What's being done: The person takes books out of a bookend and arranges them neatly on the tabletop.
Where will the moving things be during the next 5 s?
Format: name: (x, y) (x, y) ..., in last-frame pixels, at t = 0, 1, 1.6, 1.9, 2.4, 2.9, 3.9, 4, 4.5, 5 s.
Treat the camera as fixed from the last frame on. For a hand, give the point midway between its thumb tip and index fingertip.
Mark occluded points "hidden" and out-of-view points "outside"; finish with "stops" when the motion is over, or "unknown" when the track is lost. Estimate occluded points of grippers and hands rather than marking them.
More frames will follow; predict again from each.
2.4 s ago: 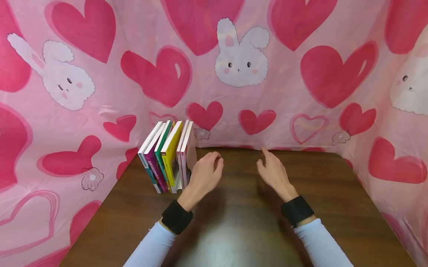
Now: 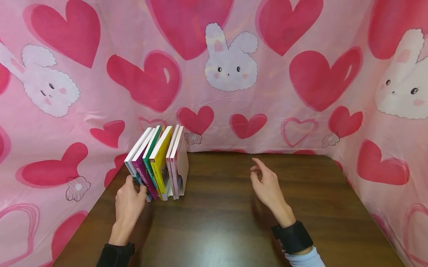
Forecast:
white and teal JINGDIAN book: (137, 162) (135, 164) (135, 165) (134, 165) (134, 165) (134, 165) (132, 170) (132, 170) (129, 173) (128, 175)
left hand: (137, 182) (138, 181) (141, 185) (140, 185) (140, 182) (138, 182) (133, 185) (132, 185) (129, 190) (127, 194)

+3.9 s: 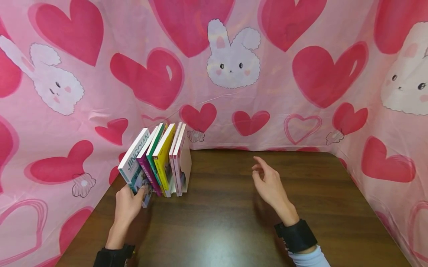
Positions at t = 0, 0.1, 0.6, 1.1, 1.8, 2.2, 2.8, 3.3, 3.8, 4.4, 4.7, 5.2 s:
white and teal JINGDIAN book: (136, 167) (136, 167) (133, 170) (132, 172) (129, 176) (126, 179) (123, 183) (119, 187) (119, 188) (122, 189) (125, 190) (132, 190)
left hand: (136, 182) (136, 182) (133, 186) (131, 191) (128, 196) (124, 200) (120, 205) (115, 210) (114, 212) (117, 215) (121, 214) (129, 213)

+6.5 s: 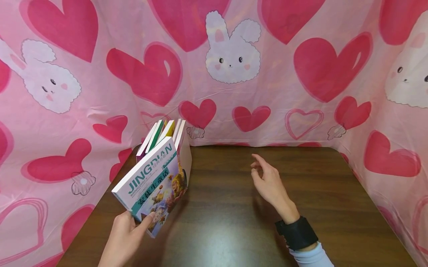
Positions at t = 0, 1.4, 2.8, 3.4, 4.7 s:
white and teal JINGDIAN book: (153, 185) (178, 179) (193, 178) (198, 176) (214, 174)
left hand: (150, 206) (173, 196) (182, 185) (186, 183) (198, 178)
right hand: (253, 163) (225, 169) (215, 171) (221, 171) (235, 171)

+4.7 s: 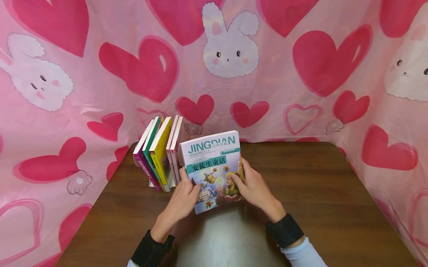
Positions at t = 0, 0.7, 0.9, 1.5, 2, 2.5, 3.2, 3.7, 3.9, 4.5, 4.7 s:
white and teal JINGDIAN book: (213, 171) (217, 170) (219, 170) (226, 173) (230, 176) (233, 181) (235, 184) (235, 185) stops
left hand: (196, 175) (197, 167) (197, 167) (204, 169) (211, 174) (215, 178) (217, 180) (218, 181) stops
right hand: (234, 168) (236, 168) (238, 168) (242, 171) (246, 175) (249, 181) (251, 185) stops

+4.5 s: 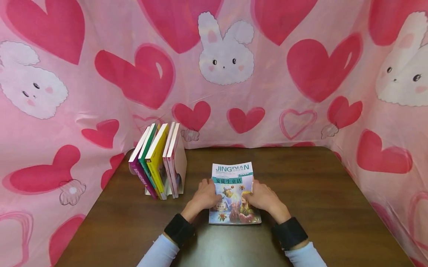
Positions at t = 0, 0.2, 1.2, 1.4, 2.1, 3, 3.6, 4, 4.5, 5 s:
left hand: (216, 189) (215, 191) (216, 192) (215, 189) (204, 191) (179, 198) (151, 194) (145, 189) (147, 183) (145, 177)

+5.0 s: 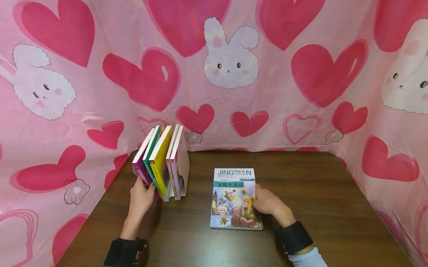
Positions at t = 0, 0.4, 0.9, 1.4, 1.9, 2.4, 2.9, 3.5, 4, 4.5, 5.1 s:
purple book: (144, 165) (143, 166) (142, 167) (142, 167) (142, 167) (142, 168) (141, 169) (139, 171) (139, 172) (138, 174) (138, 178)
left hand: (148, 178) (148, 179) (148, 177) (149, 176) (148, 176) (148, 177) (146, 178) (144, 182) (143, 185) (141, 188) (139, 193)

